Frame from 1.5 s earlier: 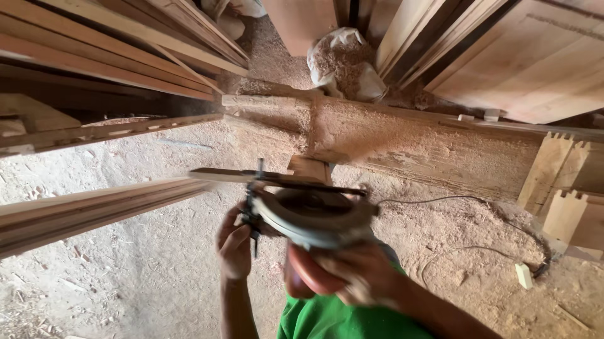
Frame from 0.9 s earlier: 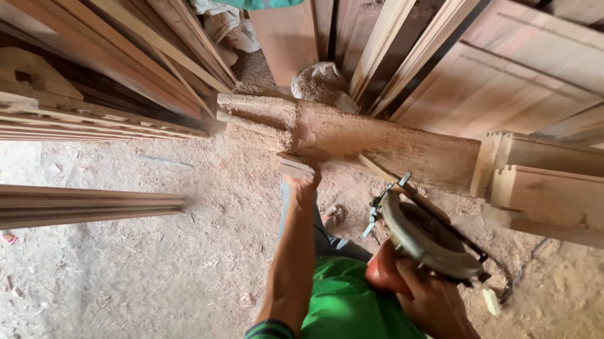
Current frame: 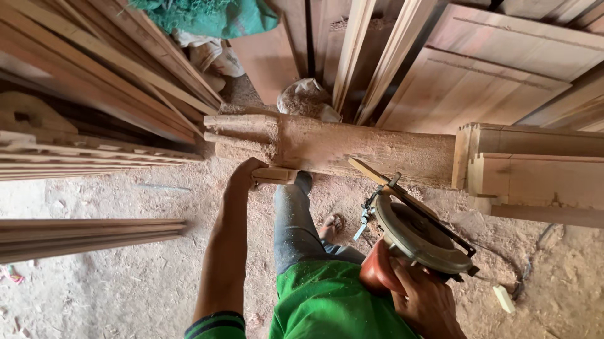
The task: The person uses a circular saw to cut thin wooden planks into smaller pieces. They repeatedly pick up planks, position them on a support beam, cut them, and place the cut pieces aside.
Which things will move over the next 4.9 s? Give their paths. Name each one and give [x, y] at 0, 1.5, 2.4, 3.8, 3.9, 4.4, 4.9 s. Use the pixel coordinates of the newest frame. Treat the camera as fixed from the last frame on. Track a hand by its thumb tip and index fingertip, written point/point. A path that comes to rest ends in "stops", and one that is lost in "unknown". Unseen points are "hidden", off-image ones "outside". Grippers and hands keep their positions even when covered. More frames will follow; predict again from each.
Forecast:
circular saw with red handle: [413, 240] [304, 184] [273, 185] [328, 176] [337, 179] [316, 193] [299, 192]
left hand: [268, 162]/[272, 167] [264, 190]/[261, 174] [231, 189]/[230, 178] [250, 205]/[249, 197] [267, 204]/[261, 193] [272, 196]/[269, 182] [257, 194]/[258, 181]
right hand: [396, 287]/[393, 257] [309, 217]/[304, 204] [266, 216]/[265, 201] [314, 219]/[305, 193] [323, 221]/[318, 198] [322, 230]/[317, 218] [309, 228]/[302, 215]

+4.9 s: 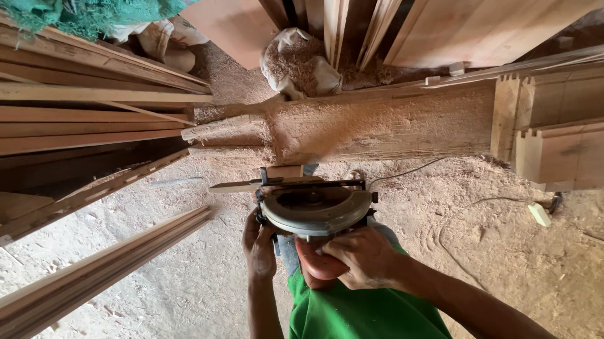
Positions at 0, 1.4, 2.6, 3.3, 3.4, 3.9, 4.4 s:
circular saw with red handle: [316, 217] [264, 218] [441, 275] [444, 306] [443, 308] [447, 297] [414, 298]
grooved wooden plank: [285, 174] [285, 174] [284, 192] [205, 230] [191, 223] [213, 213] [215, 218]
left hand: [271, 223]/[268, 205] [224, 227]/[216, 212] [262, 205]/[278, 190] [243, 316]/[217, 287] [193, 298]/[188, 266] [240, 326]/[154, 338] [227, 309]/[157, 321]
right hand: [337, 266]/[326, 254] [275, 259]/[266, 249] [422, 318]/[407, 298] [430, 331]/[414, 321] [427, 332]/[413, 321] [426, 322]/[411, 308] [401, 318]/[382, 308]

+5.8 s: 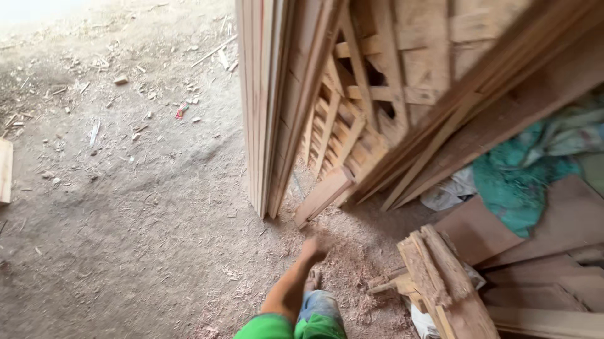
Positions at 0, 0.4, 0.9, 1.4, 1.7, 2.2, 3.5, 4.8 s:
left hand: [330, 249]/[322, 241] [357, 338]/[347, 334] outside outside outside outside [438, 320]/[455, 337] outside

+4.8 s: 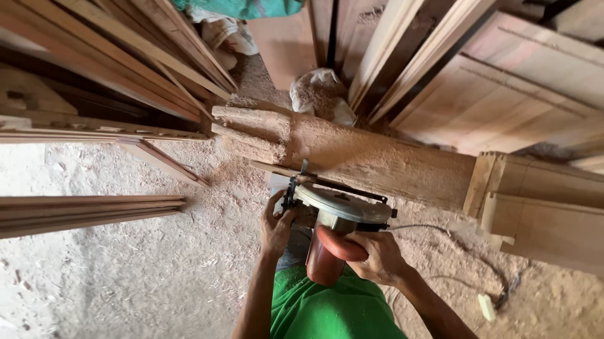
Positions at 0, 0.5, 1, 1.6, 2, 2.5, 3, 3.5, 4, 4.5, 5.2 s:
circular saw with red handle: [338, 215] [328, 216] [315, 216] [329, 223] [393, 264] [405, 268] [405, 259] stops
left hand: [292, 213]/[285, 191] [282, 210]/[280, 194] [270, 210]/[270, 197] [284, 216]/[279, 197] [347, 253]/[335, 234] [355, 251]/[349, 245] [356, 234]/[343, 236] [350, 240]/[351, 244] [348, 238]/[347, 244] [348, 234]/[348, 239] [359, 234]/[342, 239]
right hand: [347, 254]/[345, 243] [332, 258]/[330, 246] [325, 266]/[319, 250] [329, 271]/[322, 242] [374, 307]/[370, 279] [384, 315]/[382, 286] [392, 308]/[394, 282] [394, 308]/[397, 284] [396, 310]/[397, 283] [396, 310]/[397, 282] [388, 306]/[390, 279]

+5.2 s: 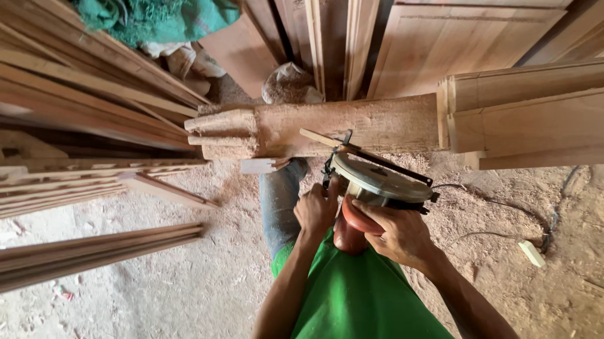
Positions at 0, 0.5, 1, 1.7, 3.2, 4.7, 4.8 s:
circular saw with red handle: [377, 186] [357, 186] [308, 177] [299, 178] [276, 183] [276, 161] [300, 160]
left hand: [333, 181]/[323, 193] [314, 190]/[313, 189] [269, 186]/[259, 169] [257, 186]/[250, 175] [235, 191]/[235, 180] [213, 201]/[212, 189] [236, 199]/[235, 187]
right hand: [364, 230]/[357, 202] [351, 228]/[340, 202] [314, 212]/[306, 197] [314, 215]/[299, 199] [285, 220]/[273, 203] [279, 215]/[266, 192] [293, 207]/[284, 189]

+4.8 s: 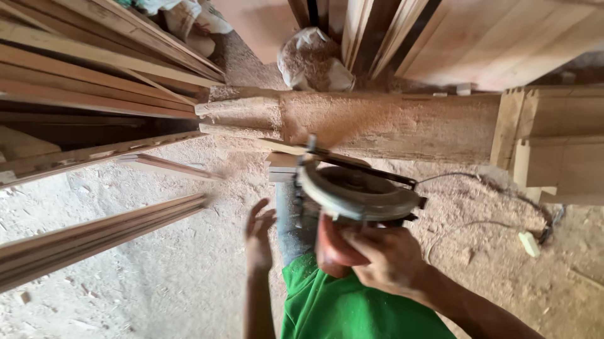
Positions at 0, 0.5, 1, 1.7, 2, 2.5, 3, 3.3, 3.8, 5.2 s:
circular saw with red handle: [357, 200] [348, 196] [333, 196] [311, 194] [300, 192] [288, 193] [284, 204] [393, 217] [457, 246] [345, 200]
grooved wooden plank: [284, 165] [284, 165] [284, 165] [284, 165] [284, 165] [284, 165] [284, 165] [295, 166] [305, 178] [280, 172]
left hand: [267, 215]/[263, 197] [300, 199]/[291, 180] [286, 199]/[283, 184] [266, 201]/[264, 189] [256, 200]/[252, 185] [243, 202]/[237, 186] [225, 216]/[227, 197] [281, 168]/[298, 162] [295, 177]/[308, 175] [297, 202]/[288, 180]
right hand: [347, 255]/[339, 236] [361, 246]/[353, 231] [355, 249]/[344, 233] [333, 243]/[325, 231] [321, 238]/[313, 226] [308, 234]/[300, 222] [302, 256]/[286, 228] [384, 264]/[373, 238] [434, 290]/[423, 259] [354, 248]/[350, 236]

